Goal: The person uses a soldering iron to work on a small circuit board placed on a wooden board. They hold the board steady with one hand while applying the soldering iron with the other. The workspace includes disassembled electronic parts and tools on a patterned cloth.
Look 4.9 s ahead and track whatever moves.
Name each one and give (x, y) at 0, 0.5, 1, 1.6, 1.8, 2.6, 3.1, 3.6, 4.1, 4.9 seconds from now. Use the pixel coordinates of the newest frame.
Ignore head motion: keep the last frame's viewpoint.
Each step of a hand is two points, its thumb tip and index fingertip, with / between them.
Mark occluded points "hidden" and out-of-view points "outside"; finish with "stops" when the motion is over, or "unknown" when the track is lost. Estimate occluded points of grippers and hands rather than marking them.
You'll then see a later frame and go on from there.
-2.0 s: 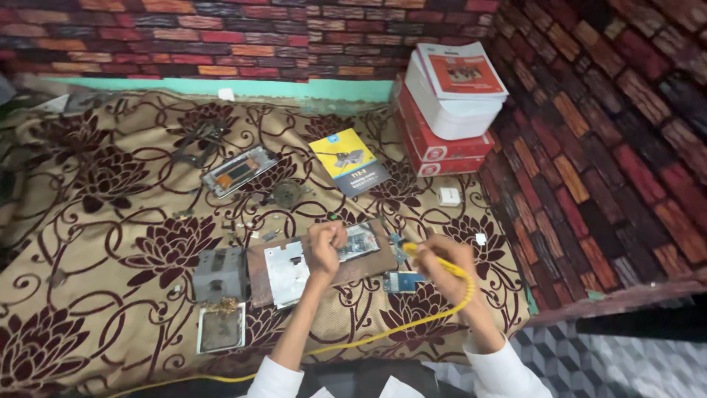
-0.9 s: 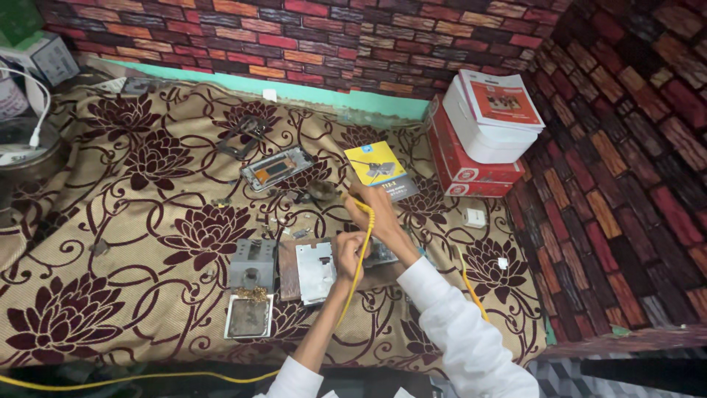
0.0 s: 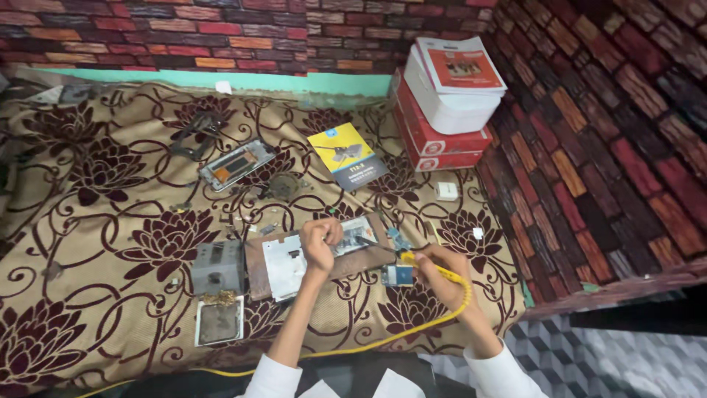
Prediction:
yellow soldering iron: (407, 255) (398, 254) (390, 244) (390, 242) (394, 251) (405, 271) stops
phone body with circuit board: (352, 235) (351, 236) (351, 236) (351, 236) (353, 242) (357, 260) stops
left hand: (326, 226)/(327, 242) (322, 229)/(324, 244) (324, 227)/(324, 244) (322, 226)/(323, 242) (325, 230)/(326, 247) (325, 250)/(325, 266) stops
right hand: (420, 258)/(416, 263) (409, 253)/(407, 265) (394, 246)/(397, 249) (398, 243)/(400, 247) (404, 250)/(406, 241) (415, 267)/(415, 281) (411, 279)/(412, 269) (410, 269)/(411, 267) (410, 268)/(410, 275) (407, 270)/(411, 268)

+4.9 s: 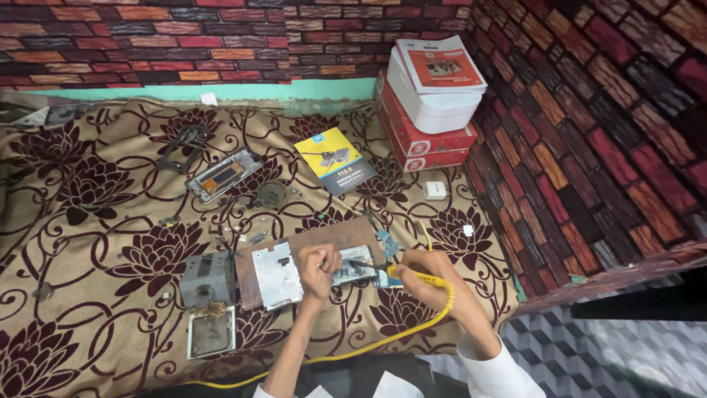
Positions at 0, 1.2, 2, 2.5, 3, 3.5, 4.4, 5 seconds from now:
right hand: (400, 271)/(404, 269) (404, 258)/(403, 269) (401, 274)/(403, 271) (408, 277)/(412, 288) (405, 281)/(406, 292) (403, 278)/(408, 290) (404, 264)/(405, 277) (396, 276)/(401, 280)

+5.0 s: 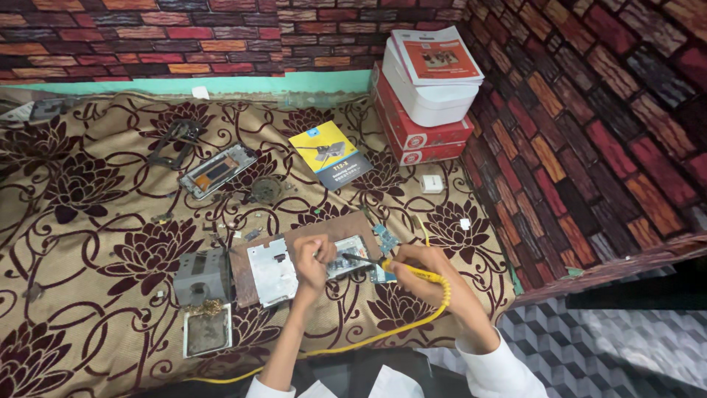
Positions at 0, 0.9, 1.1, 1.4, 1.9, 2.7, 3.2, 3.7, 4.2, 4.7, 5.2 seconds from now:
yellow soldering iron: (387, 264) (389, 260) (388, 260) (388, 267) (387, 265) (387, 262) (385, 263) (387, 258) (387, 259) (401, 264) (395, 271)
right hand: (393, 270)/(398, 275) (394, 260)/(397, 270) (397, 257)/(396, 267) (396, 266)/(398, 274) (393, 267)/(399, 273) (392, 261)/(395, 267) (391, 267)/(395, 271) (393, 256)/(396, 265) (392, 258)/(396, 259) (410, 260)/(410, 270) (404, 270)/(407, 281)

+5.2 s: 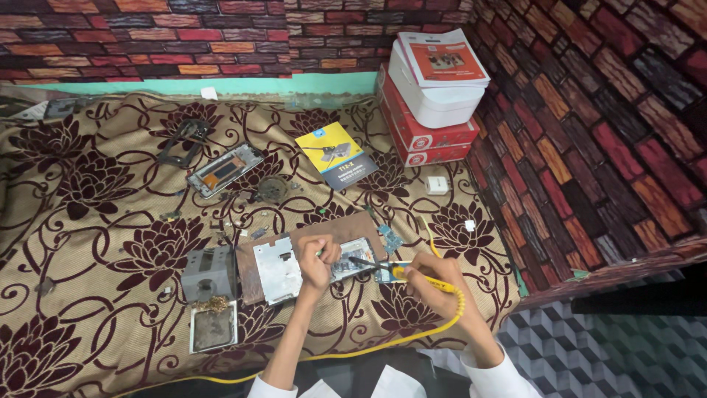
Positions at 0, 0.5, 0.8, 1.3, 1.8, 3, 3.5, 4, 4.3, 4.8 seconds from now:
right hand: (408, 271)/(411, 282) (400, 270)/(403, 276) (402, 265)/(407, 277) (399, 262)/(407, 271) (399, 261)/(403, 273) (400, 257)/(402, 268) (396, 263)/(400, 255) (399, 268)/(401, 275) (401, 264)/(400, 271) (411, 273)/(412, 280)

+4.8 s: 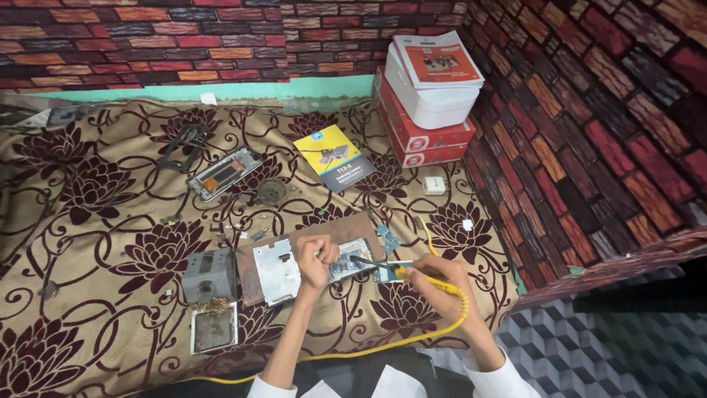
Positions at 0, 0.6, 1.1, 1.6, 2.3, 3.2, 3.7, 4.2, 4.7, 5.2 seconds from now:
yellow soldering iron: (401, 272) (399, 276) (399, 275) (399, 273) (401, 272) (400, 272) (403, 272) (401, 270) (400, 265) (402, 253)
right hand: (410, 273)/(411, 280) (409, 275)/(412, 284) (409, 274)/(413, 285) (411, 269)/(411, 281) (410, 267)/(409, 280) (407, 271)/(413, 283) (416, 265)/(415, 280) (411, 266)/(411, 279) (409, 263)/(415, 274) (409, 245)/(411, 261)

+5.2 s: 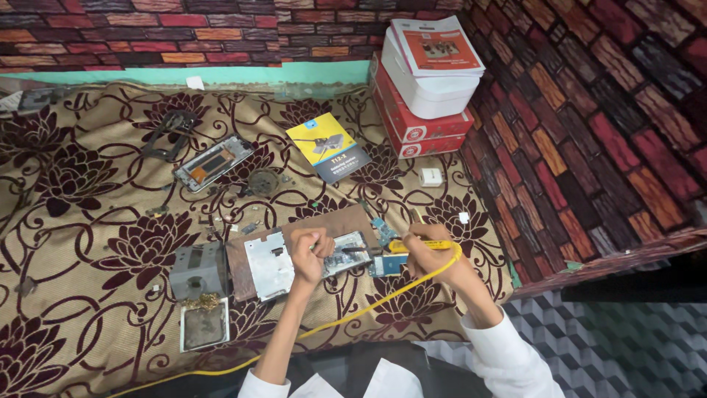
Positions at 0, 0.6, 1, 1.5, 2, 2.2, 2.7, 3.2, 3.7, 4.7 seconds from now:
yellow soldering iron: (397, 245) (393, 250) (394, 250) (397, 246) (393, 251) (394, 250) (394, 250) (393, 250) (409, 235) (391, 285)
right hand: (404, 237)/(406, 254) (399, 250)/(403, 261) (401, 249)/(403, 261) (407, 239)/(405, 254) (401, 250)/(405, 259) (401, 245)/(403, 258) (401, 247)/(402, 259) (401, 242)/(400, 256) (418, 232)/(419, 240) (400, 289)/(399, 295)

